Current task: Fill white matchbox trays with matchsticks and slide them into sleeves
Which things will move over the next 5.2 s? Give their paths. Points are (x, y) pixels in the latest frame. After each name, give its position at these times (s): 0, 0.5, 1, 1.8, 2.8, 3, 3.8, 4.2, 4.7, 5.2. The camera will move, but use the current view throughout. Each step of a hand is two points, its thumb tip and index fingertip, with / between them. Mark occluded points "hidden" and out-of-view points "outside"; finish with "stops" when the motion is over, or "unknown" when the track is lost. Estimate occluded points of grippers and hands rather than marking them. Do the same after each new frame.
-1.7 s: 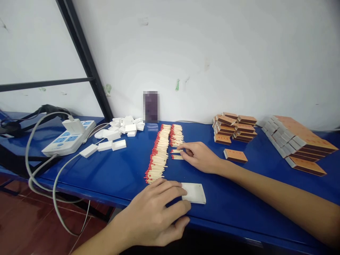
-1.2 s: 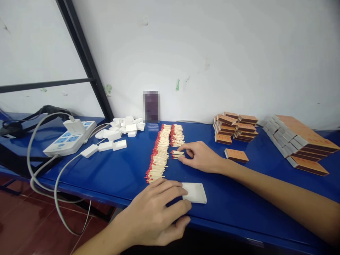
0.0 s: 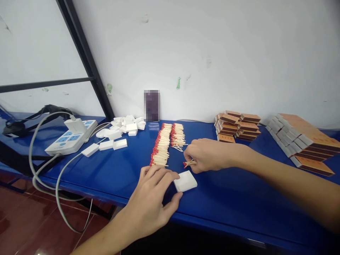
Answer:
white matchbox tray: (185, 181) (184, 183) (186, 183) (188, 184) (186, 186) (187, 186) (187, 186) (188, 188) (188, 189) (194, 195)
small bunch of red-tipped matchsticks: (190, 163) (183, 183) (186, 185) (188, 187) (186, 189) (187, 188) (187, 191) (187, 192) (188, 194) (193, 200)
left hand: (178, 190)/(182, 181) (177, 190)/(180, 181) (179, 192)/(169, 198) (178, 191)/(182, 192) (180, 192)/(182, 178) (183, 195)/(184, 185) (181, 195)/(183, 190) (181, 195)/(184, 191) (181, 197)/(185, 191) (186, 205)/(190, 194)
right hand: (196, 167)/(201, 166) (191, 183)/(195, 186) (193, 182)/(195, 186) (195, 182)/(195, 185) (197, 170)/(191, 180) (203, 177)/(198, 188) (191, 191)/(195, 195) (194, 189)/(197, 196) (197, 192)/(197, 196) (185, 146)/(186, 148)

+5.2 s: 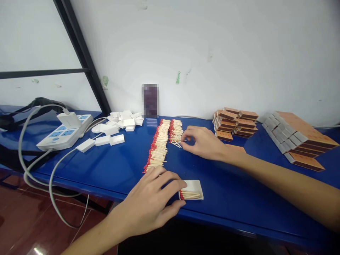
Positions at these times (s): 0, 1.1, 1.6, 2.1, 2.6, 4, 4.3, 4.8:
right hand: (182, 142)/(183, 144) (182, 151)/(181, 151) (180, 150)/(176, 152) (180, 150)/(174, 149) (185, 142)/(180, 141) (184, 142)/(185, 144) (183, 143)/(184, 145) (180, 146)/(179, 148)

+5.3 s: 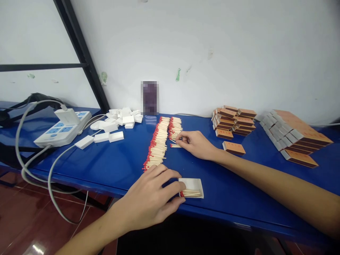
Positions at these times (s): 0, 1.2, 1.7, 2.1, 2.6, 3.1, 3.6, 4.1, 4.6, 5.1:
right hand: (177, 141)/(177, 144) (180, 144)/(176, 146) (178, 148)/(178, 148) (178, 150)/(179, 151) (179, 140)/(178, 141) (178, 141)/(176, 141) (178, 141)/(176, 141) (179, 143)/(178, 144) (181, 144)/(179, 145) (179, 144)/(179, 146)

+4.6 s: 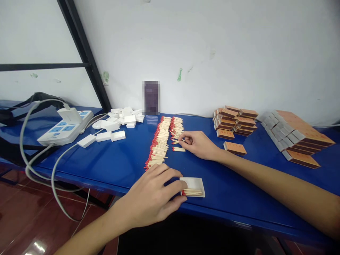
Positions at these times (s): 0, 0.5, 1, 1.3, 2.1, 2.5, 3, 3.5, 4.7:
white matchbox tray: (192, 187) (192, 187) (192, 187) (192, 187) (192, 187) (192, 187) (191, 185) (188, 180) (190, 183)
small bunch of red-tipped matchsticks: (192, 192) (192, 192) (192, 192) (192, 192) (192, 192) (192, 192) (190, 190) (187, 184) (189, 188)
small bunch of red-tipped matchsticks: (178, 149) (178, 149) (178, 149) (178, 149) (178, 149) (178, 149) (178, 147) (180, 155) (187, 159)
right hand: (182, 143)/(180, 145) (180, 144)/(180, 146) (178, 142)/(178, 145) (180, 141)/(179, 144) (185, 141)/(180, 144) (186, 139)/(182, 143) (180, 149)/(178, 147) (183, 159)/(184, 156) (192, 164)/(195, 161)

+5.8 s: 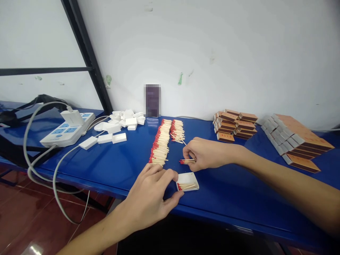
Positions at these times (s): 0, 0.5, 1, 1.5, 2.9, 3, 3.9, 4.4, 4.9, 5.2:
small bunch of red-tipped matchsticks: (187, 161) (187, 167) (184, 182) (185, 180) (183, 178) (183, 178) hidden hidden hidden hidden
left hand: (179, 190)/(178, 183) (178, 189)/(177, 181) (180, 189)/(179, 183) (179, 187)/(182, 179) (178, 189)/(176, 183) (176, 189)/(173, 185) (172, 194)/(161, 197) (176, 207)/(165, 202) (174, 197)/(149, 201) (177, 201)/(156, 204)
right hand: (190, 167)/(194, 164) (191, 175)/(194, 171) (189, 187)/(190, 185) (188, 164)/(188, 168) (184, 167)/(197, 176) (187, 152)/(195, 159) (178, 137)/(179, 140) (177, 139)/(178, 142) (182, 146)/(182, 147) (181, 141)/(180, 142)

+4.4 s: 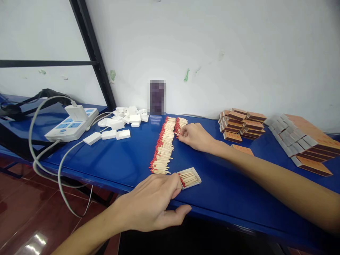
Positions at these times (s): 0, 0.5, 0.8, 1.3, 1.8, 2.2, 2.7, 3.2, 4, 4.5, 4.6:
small bunch of red-tipped matchsticks: (180, 135) (182, 141) (181, 141) (182, 141) (182, 142) (182, 143) (184, 145) (184, 145) (184, 144) (185, 147) (185, 148)
left hand: (181, 206)/(171, 200) (180, 196)/(155, 198) (183, 200)/(161, 202) (182, 200)/(169, 205) (182, 200)/(170, 205) (182, 201)/(170, 206) (182, 200)/(171, 207) (183, 201)/(172, 206) (182, 197)/(174, 204) stops
right hand: (181, 137)/(182, 140) (186, 144)/(186, 146) (186, 139)/(184, 141) (186, 141)/(189, 143) (185, 144)/(187, 146) (185, 145)/(184, 146) (188, 139)/(189, 142) (182, 140)/(182, 142) (184, 146)/(189, 148) (186, 148)/(191, 151) (186, 147)/(191, 150)

